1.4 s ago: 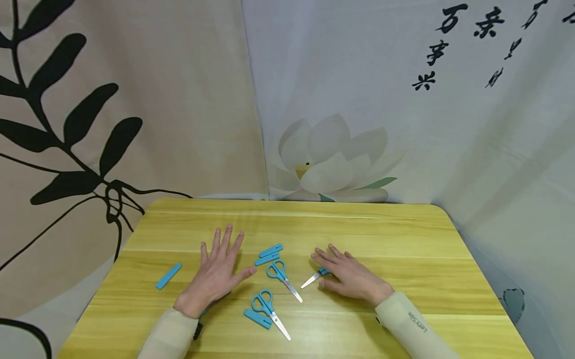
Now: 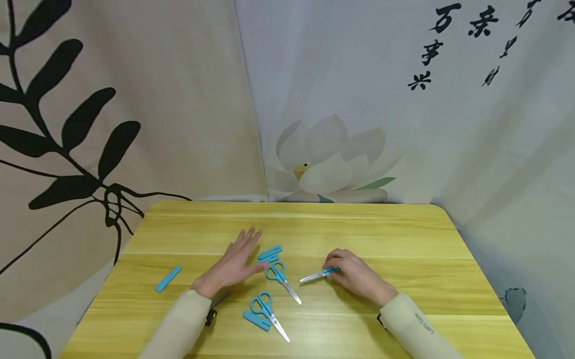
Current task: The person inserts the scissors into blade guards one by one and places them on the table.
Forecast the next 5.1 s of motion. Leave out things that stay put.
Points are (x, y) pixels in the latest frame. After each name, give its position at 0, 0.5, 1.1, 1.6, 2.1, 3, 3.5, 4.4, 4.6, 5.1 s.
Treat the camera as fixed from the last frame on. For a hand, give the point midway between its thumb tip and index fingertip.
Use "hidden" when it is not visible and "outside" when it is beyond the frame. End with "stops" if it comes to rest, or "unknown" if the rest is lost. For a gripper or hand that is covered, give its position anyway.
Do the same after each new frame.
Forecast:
blue-handled scissors: (323, 273) (327, 272) (328, 270) (330, 269) (329, 268) (322, 261) (324, 259) (317, 259) stops
blue blade guard: (269, 259) (269, 259) (269, 259) (270, 259) (264, 259) (263, 257) (273, 256) (279, 258) (281, 258) (285, 258)
left hand: (259, 247) (264, 249) (257, 262) (262, 258) (257, 259) (257, 256) (265, 255) (272, 258) (274, 258) (277, 258)
right hand: (320, 275) (325, 274) (326, 270) (328, 270) (327, 269) (319, 264) (320, 261) (313, 261) stops

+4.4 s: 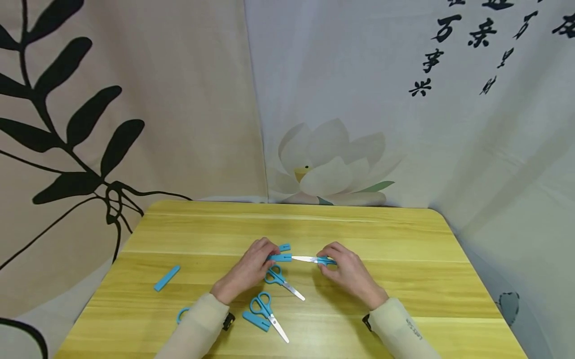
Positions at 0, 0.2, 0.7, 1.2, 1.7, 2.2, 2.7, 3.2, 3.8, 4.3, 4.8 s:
blue blade guard: (280, 258) (283, 258) (286, 258) (288, 258) stops
left hand: (272, 259) (274, 258) (278, 258) (280, 258) (281, 258) stops
right hand: (313, 262) (312, 261) (310, 260) (306, 260) (306, 260) (305, 259) (304, 260) stops

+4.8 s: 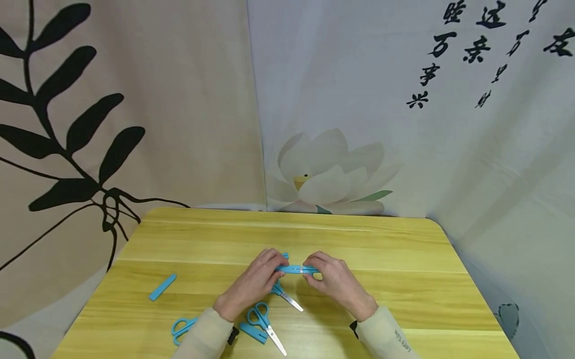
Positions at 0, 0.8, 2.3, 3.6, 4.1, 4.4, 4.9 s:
blue-handled scissors: (305, 270) (304, 272) (341, 250) stops
blue blade guard: (289, 269) (290, 271) (327, 251) (331, 248) stops
blue blade guard: (163, 287) (163, 287) (163, 287) (163, 287) (164, 286) (171, 285) (208, 278)
left hand: (282, 269) (285, 274) (243, 259) (171, 275) (168, 282) (174, 281) (212, 273)
right hand: (300, 272) (299, 274) (335, 251) (344, 259) (344, 262) (335, 262) (311, 271)

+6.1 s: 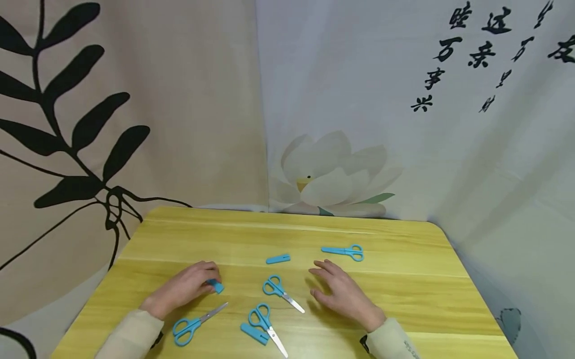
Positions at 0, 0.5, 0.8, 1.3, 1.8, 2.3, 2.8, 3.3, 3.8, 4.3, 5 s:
blue-handled scissors: (282, 292) (282, 292) (279, 291) (277, 288) (287, 292) (287, 295) (288, 294) (293, 291) (302, 285) (310, 279) (311, 275)
blue blade guard: (216, 285) (214, 281) (214, 278) (212, 282) (221, 281) (223, 283) (224, 285) (233, 281) (253, 275) (271, 275) (274, 274)
left hand: (214, 288) (214, 282) (213, 280) (212, 284) (221, 282) (223, 284) (224, 286) (234, 283) (251, 276) (269, 276) (272, 275)
right hand: (305, 280) (287, 287) (270, 293) (265, 295) (291, 293) (281, 292) (283, 294) (287, 293) (297, 286) (307, 280) (307, 276)

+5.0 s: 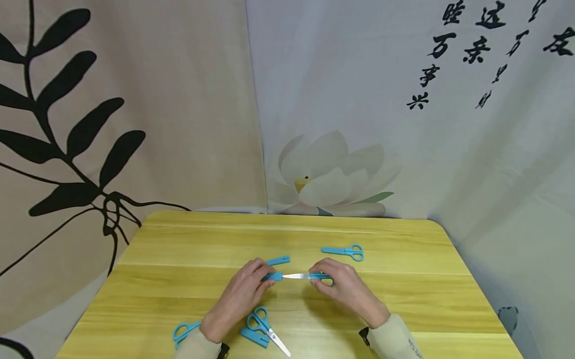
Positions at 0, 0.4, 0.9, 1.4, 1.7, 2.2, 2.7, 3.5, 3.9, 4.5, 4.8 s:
blue blade guard: (272, 276) (275, 277) (281, 275) (286, 275) (288, 274) (289, 275) (292, 275) (293, 274) (293, 274) (293, 277) (291, 279)
left hand: (271, 278) (273, 277) (278, 276) (282, 276) (284, 276) (285, 276) (287, 276) (289, 275) (289, 275) (288, 279) (287, 281)

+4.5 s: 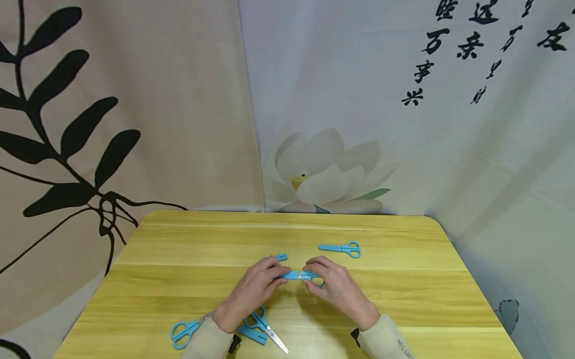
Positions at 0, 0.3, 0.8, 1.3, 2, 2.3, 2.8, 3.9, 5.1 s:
blue-handled scissors: (304, 276) (303, 277) (302, 278) (301, 275) (303, 275) (305, 277) (311, 274) (346, 267) (344, 268)
blue blade guard: (289, 275) (287, 277) (287, 276) (286, 274) (289, 275) (291, 277) (296, 275) (332, 268) (330, 266)
left hand: (284, 277) (283, 279) (283, 278) (283, 275) (286, 277) (289, 280) (287, 273) (258, 266) (233, 267)
right hand: (298, 276) (297, 278) (295, 277) (293, 275) (294, 276) (295, 277) (308, 275) (341, 269) (333, 266)

